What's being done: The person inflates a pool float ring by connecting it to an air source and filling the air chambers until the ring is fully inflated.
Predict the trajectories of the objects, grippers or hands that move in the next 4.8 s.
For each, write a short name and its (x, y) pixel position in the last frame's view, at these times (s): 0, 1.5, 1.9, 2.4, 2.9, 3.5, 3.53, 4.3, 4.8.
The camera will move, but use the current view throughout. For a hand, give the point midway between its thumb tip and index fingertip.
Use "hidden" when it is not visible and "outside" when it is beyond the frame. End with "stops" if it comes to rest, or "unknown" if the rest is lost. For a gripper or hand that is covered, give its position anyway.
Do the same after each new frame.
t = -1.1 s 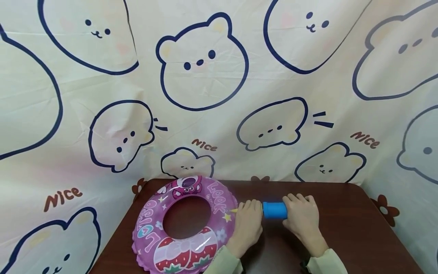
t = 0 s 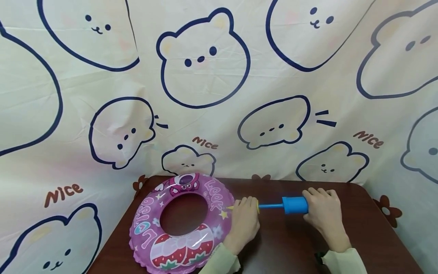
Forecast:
blue hand pump with yellow nozzle: (289, 205) (278, 207) (280, 209) (280, 209) (281, 208) (296, 202) (297, 203) (320, 203) (342, 216)
left hand: (251, 209) (227, 210) stops
right hand: (300, 202) (277, 207) (260, 210) (253, 211) (254, 211) (268, 203) (268, 203) (303, 198) (325, 201)

